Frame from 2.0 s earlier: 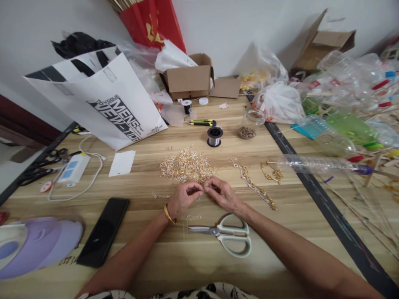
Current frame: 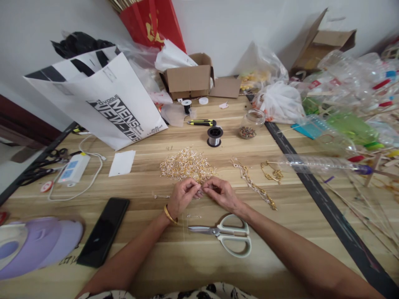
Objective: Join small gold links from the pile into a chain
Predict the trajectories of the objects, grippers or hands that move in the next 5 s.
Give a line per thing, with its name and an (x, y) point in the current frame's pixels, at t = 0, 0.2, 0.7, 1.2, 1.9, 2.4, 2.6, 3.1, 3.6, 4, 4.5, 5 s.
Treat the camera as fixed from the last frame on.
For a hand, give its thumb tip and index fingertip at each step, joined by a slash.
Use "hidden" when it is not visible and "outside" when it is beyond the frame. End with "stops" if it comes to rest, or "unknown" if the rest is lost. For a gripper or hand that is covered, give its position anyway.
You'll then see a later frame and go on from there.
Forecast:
left hand: (202, 186)/(200, 190) (200, 184)/(198, 189) (197, 179)/(193, 184) (196, 180)/(193, 184) (203, 188)/(201, 191) (206, 190)/(204, 191) (207, 193)/(204, 188) (204, 194)/(203, 193) (203, 195)/(203, 196) (203, 195)/(204, 196) (202, 193)/(202, 195) (203, 191)/(201, 193)

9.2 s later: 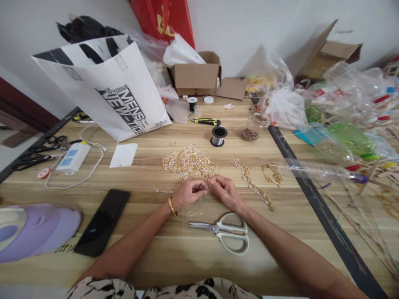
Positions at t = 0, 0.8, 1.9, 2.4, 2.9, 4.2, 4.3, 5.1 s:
short gold link chain: (206, 188) (206, 188) (206, 189) (203, 189) (201, 189) (202, 189) (201, 189) (198, 189)
left hand: (208, 193)/(207, 194) (208, 188)/(205, 190) (208, 188)/(206, 191) (207, 186)/(205, 188) (204, 181)/(202, 186) (205, 189)/(204, 189) (205, 189)/(203, 190) (203, 189)/(199, 191)
right hand: (211, 182)/(212, 190) (212, 181)/(214, 188) (211, 180)/(214, 188) (208, 184)/(208, 187) (207, 187)/(207, 192) (209, 184)/(209, 187) (208, 183)/(209, 187) (231, 237)/(217, 226)

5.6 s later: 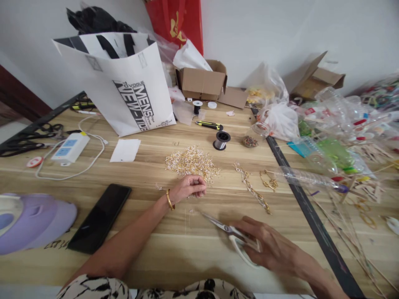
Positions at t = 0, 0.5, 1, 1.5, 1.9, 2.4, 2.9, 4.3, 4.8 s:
white-handled scissors: (234, 234) (232, 208) (226, 206) (223, 203) (222, 203) (222, 203) (232, 211) (230, 226) (230, 226)
left hand: (209, 188)/(205, 189) (207, 187)/(205, 189) (208, 189)/(206, 190) (207, 191)/(207, 191) (206, 191)/(207, 191) (207, 192)/(207, 192) (204, 183)/(202, 185) (205, 180)/(202, 181) (205, 183)/(204, 181)
right hand: (246, 247)/(227, 230) (233, 225)/(226, 200) (224, 222)/(219, 196) (222, 213)/(215, 193) (223, 211)/(214, 195) (223, 210)/(213, 195) (234, 217)/(224, 201) (206, 184)/(203, 190) (211, 182)/(208, 182)

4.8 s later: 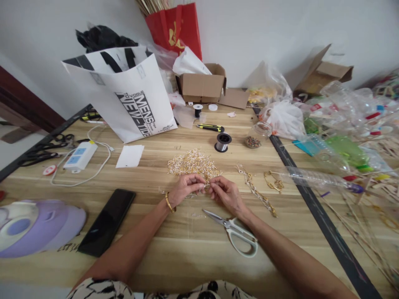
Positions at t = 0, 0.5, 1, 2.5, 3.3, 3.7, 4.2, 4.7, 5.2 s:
short gold link chain: (207, 185) (211, 190) (210, 193) (196, 194) (201, 197) (208, 197) (212, 200) stops
left hand: (206, 186)/(205, 184) (206, 194)/(207, 190) (198, 198)/(207, 193) (179, 184)/(179, 182) (197, 189)/(199, 189) (212, 202)/(217, 195) (211, 202)/(211, 204) stops
right hand: (212, 185)/(209, 185) (223, 191)/(220, 193) (227, 196)/(223, 199) (216, 202)/(214, 205) (216, 202)/(212, 205) (216, 202)/(211, 202) (216, 201)/(214, 203) (215, 201)/(213, 203) (216, 197)/(215, 200)

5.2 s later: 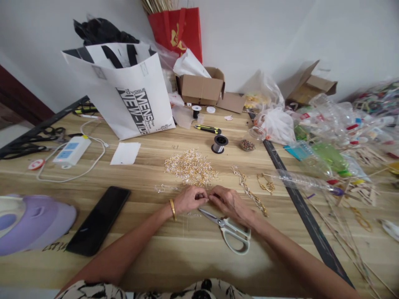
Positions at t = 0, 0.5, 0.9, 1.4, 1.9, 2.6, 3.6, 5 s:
right hand: (212, 196)/(210, 199) (218, 172)/(207, 166) (219, 171)/(214, 172) (222, 191)/(219, 192) (220, 201)/(217, 202) (220, 204)/(219, 207) (218, 205)/(216, 208) (211, 199)/(209, 201)

